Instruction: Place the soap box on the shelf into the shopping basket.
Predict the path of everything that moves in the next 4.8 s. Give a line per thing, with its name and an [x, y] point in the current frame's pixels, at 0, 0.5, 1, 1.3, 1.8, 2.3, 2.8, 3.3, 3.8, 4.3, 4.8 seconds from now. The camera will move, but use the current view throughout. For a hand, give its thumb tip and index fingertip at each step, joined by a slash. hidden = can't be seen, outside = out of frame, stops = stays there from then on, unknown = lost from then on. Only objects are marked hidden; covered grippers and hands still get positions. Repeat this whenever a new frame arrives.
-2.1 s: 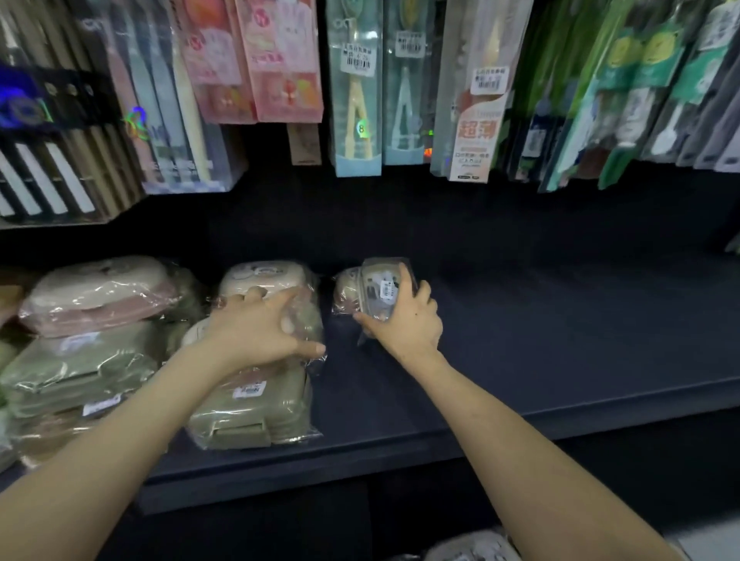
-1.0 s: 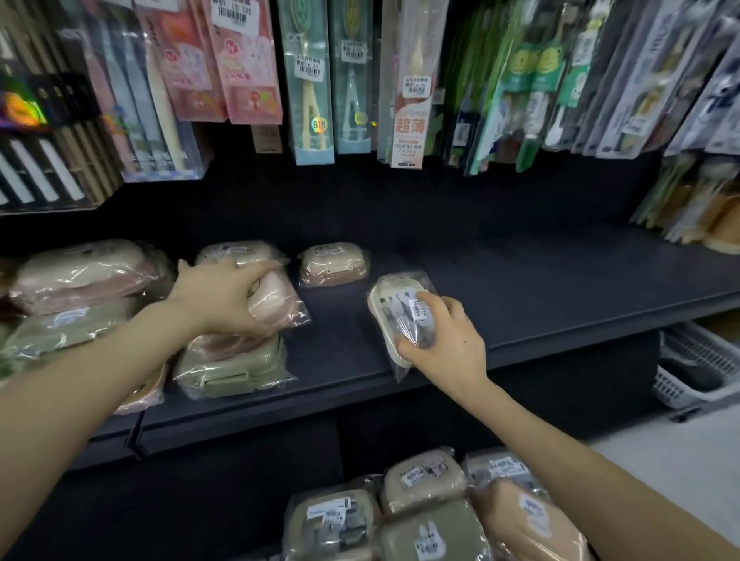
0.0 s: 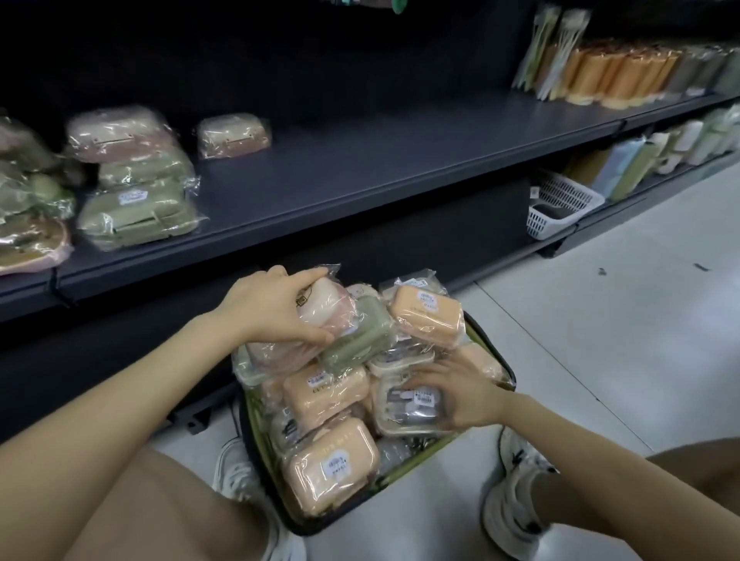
cream soap box with clear lid: [413, 404] [415, 404] hidden hidden hidden [438, 403] stops
beige and pink cartoon soap box: [303, 324] [319, 375] [385, 401] [379, 416] stops
sage green rabbit soap box: [139, 213] [139, 213] [139, 213] [139, 213] [139, 213] [139, 213] [155, 202] [155, 199] [183, 208] [252, 296] [274, 328]
beige and pink cartoon soap box: [234, 135] [234, 135] [234, 135] [234, 135] [234, 135] [234, 135] [229, 133] [242, 153] [281, 185] [371, 232] [415, 336]
left hand: [338, 336]/[331, 262] [352, 398]/[351, 306] [420, 428]/[396, 328] [374, 398]/[355, 336] [334, 365]/[337, 332] [233, 262]/[228, 247] [173, 198]/[165, 180] [157, 200]/[162, 171] [190, 212]/[181, 178] [265, 305]/[229, 268] [294, 330]/[256, 311]
right hand: [430, 426]/[403, 386] [406, 405]/[401, 355] [405, 401]/[404, 361] [405, 410]/[405, 377] [401, 403]/[400, 371] [333, 234]/[331, 223] [233, 150]/[236, 118] [240, 165]/[248, 146] [272, 201]/[258, 158] [357, 246]/[367, 200] [412, 375]/[403, 307]

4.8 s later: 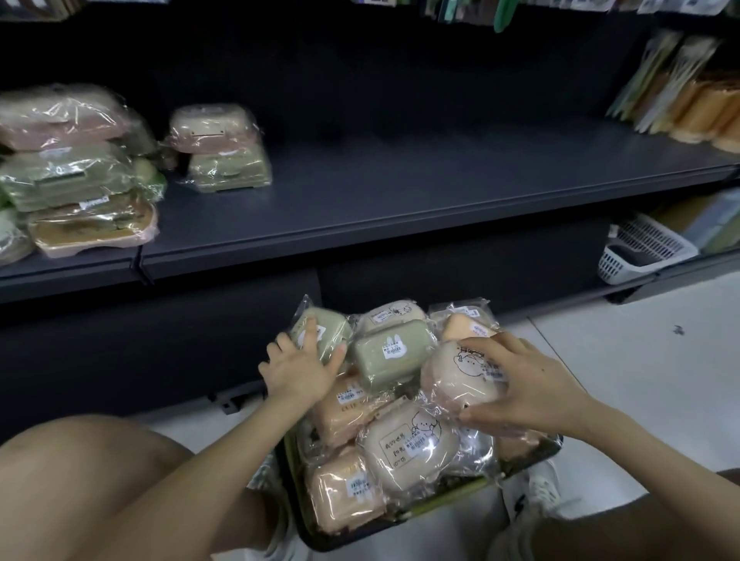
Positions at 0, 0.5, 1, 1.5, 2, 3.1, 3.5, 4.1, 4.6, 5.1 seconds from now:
sage green rabbit soap box: [320, 333] [335, 347] [333, 349] [325, 334] stops
beige and pink cartoon soap box: [465, 375] [467, 369] [460, 370] [475, 397] stops
beige and pink cartoon soap box: [60, 118] [60, 118] [60, 118] [60, 118] [60, 118] [110, 118] [139, 90] [349, 334] [371, 373] [364, 370]
pink and green soap box pair: [220, 147] [220, 147] [220, 147] [220, 147] [220, 147] [226, 176] [268, 178] [485, 276] [457, 282] [413, 295]
left hand: [340, 340]/[307, 314] [344, 349]/[325, 318] [337, 352]/[327, 319] [298, 305]/[292, 286] [108, 161]/[81, 139] [136, 124]/[121, 86] [162, 105]/[136, 62] [359, 370]/[361, 303] [362, 406]/[401, 355] [362, 345]/[359, 295]
right hand: [456, 417]/[455, 340] [442, 399]/[469, 339] [436, 407]/[474, 331] [410, 309]/[420, 279] [249, 176]/[274, 133] [229, 213]/[242, 132] [265, 210]/[288, 134] [467, 322]/[525, 251] [446, 321]/[495, 252] [420, 328]/[431, 257]

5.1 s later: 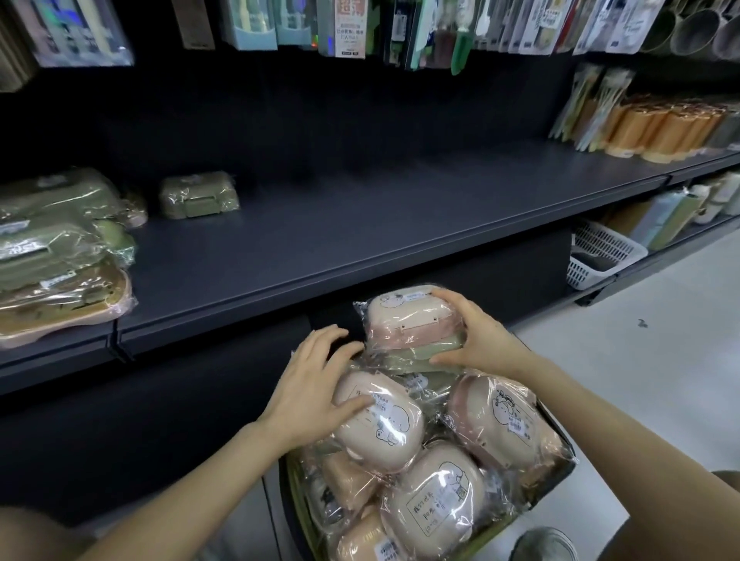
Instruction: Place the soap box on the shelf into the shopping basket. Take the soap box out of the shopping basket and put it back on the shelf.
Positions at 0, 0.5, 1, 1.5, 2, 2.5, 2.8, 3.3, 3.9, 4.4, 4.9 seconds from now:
pink and green soap box pair: [413, 331] [387, 336] [390, 339] [376, 337] stops
sage green rabbit soap box: [44, 251] [44, 251] [44, 251] [44, 251] [44, 251] [43, 245] [33, 261] outside outside outside outside
amber and pink soap box: [64, 303] [64, 303] [64, 303] [64, 303] [64, 303] [41, 306] [76, 312] [122, 430] [222, 540] [246, 538] [246, 541]
left hand: [374, 394]/[361, 339] [373, 358]/[366, 327] [371, 355]/[359, 329] [214, 311]/[214, 304] [32, 264]/outside [47, 266]/[14, 212] [56, 271]/[5, 244] [24, 386]/outside outside/[70, 545] outside outside
right hand: [427, 365]/[427, 291] [409, 357]/[400, 288] [434, 347]/[434, 308] [352, 303]/[354, 288] [88, 310]/[125, 231] [49, 320]/[115, 235] [85, 332]/[138, 257] [147, 459]/[180, 368] outside/[255, 514] outside/[275, 521] outside/[266, 530]

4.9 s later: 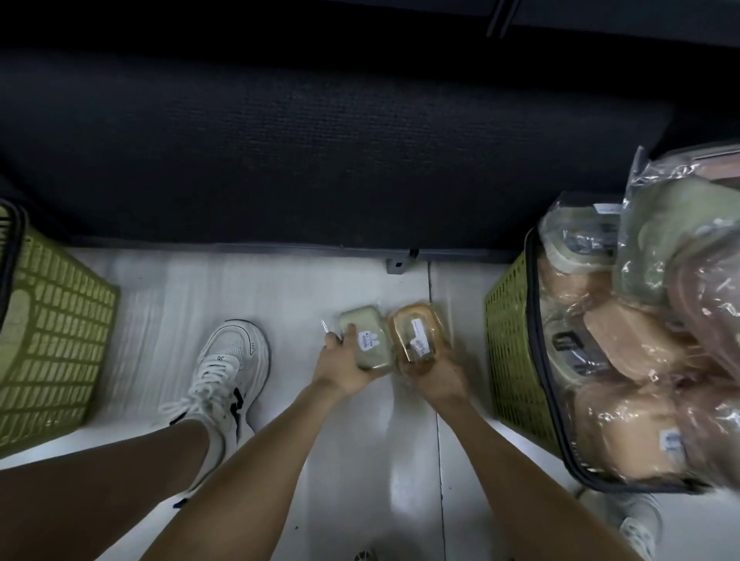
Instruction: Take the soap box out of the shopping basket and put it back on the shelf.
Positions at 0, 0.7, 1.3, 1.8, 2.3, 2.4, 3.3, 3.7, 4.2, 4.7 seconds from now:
sage green rabbit soap box: [364, 338] [373, 363] [373, 363] [373, 363] [373, 363] [373, 363] [373, 363] [373, 363] hidden hidden
amber and pink soap box: [417, 335] [420, 353] [420, 353] [420, 353] [420, 353] [420, 353] [420, 353] [420, 353] hidden hidden
sage green rabbit soap box: outside outside outside outside outside outside [360, 276] [361, 315] [369, 322] [370, 367]
sage green rabbit soap box: outside outside outside outside outside outside [470, 328] [435, 318] [427, 323] [434, 346]
left hand: [388, 369]/[351, 323] [385, 161]/[389, 124] outside outside outside outside [385, 305]/[349, 259] [378, 318]/[340, 295] [386, 330]/[354, 300] [389, 275]/[375, 255]
right hand: [399, 359]/[431, 335] [529, 87]/[528, 98] outside outside outside outside [442, 353]/[484, 310] [418, 334]/[451, 312] [416, 339]/[442, 311] [457, 258]/[463, 248]

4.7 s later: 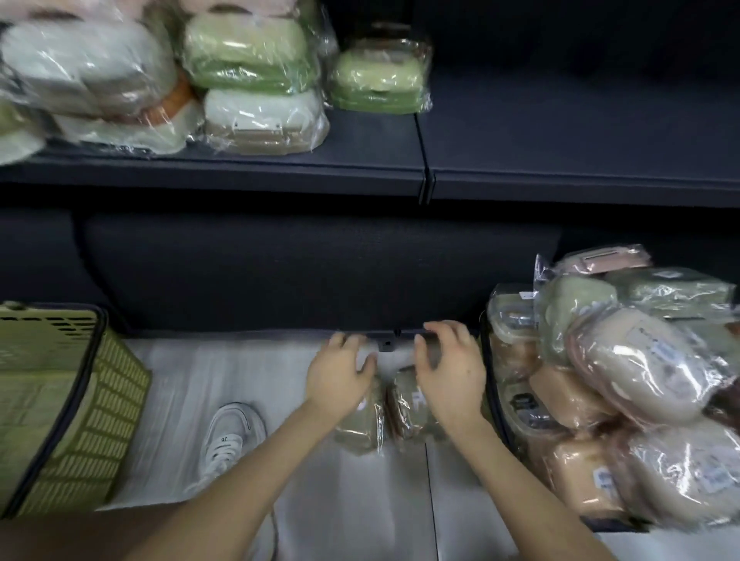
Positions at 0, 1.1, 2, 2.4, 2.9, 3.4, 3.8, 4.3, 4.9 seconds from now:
amber and pink soap box: outside outside outside outside [341, 319] [355, 376] [365, 386] [363, 396] [364, 397]
lime green oval soap box: [379, 81] [384, 98] [402, 104] [451, 107] [437, 359] [428, 386] [427, 386] [422, 387] [426, 381]
left hand: [372, 349]/[362, 334] outside outside outside [353, 344]/[331, 305] [367, 382]/[343, 362] [373, 405]/[355, 376] [372, 414]/[354, 381] [394, 179]/[385, 165]
right hand: [419, 334]/[425, 326] [377, 120]/[405, 90] [393, 115]/[427, 72] [437, 118]/[492, 69] [431, 393]/[465, 349] [414, 402]/[450, 389] [409, 411]/[439, 386] [418, 404]/[438, 384] [490, 147]/[506, 145]

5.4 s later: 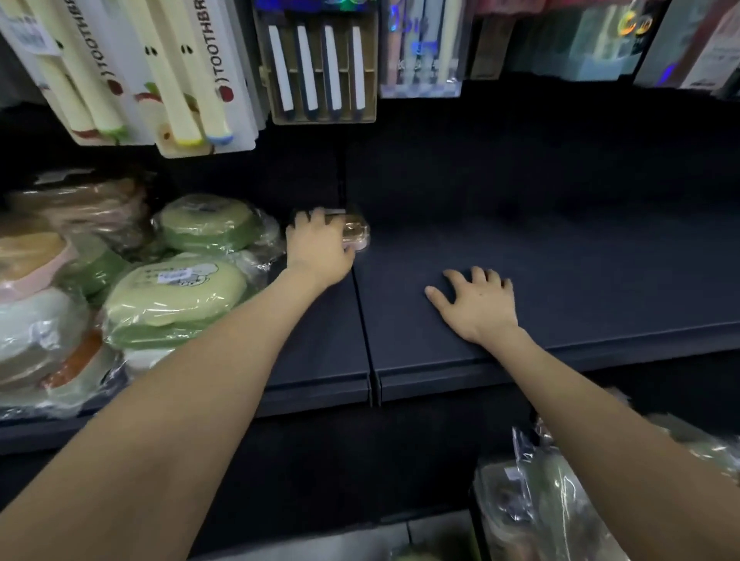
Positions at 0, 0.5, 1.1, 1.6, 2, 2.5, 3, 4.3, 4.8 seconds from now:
amber and pink soap box: [339, 231] [361, 243] [357, 258] outside outside outside outside outside outside
lime green oval soap box: [176, 298] [176, 298] [176, 298] [176, 298] [175, 304] [328, 553] outside outside outside
left hand: [348, 246]/[335, 219] [381, 244]/[344, 230] [366, 289]/[355, 210] [70, 371]/[18, 261] outside outside/[33, 505] outside outside [72, 460]/[61, 435]
right hand: [428, 288]/[447, 270] [429, 287]/[446, 271] [438, 287]/[454, 272] [188, 337]/[228, 254] [185, 324]/[205, 263] outside/[389, 495] outside outside/[416, 549] [197, 391]/[228, 321]

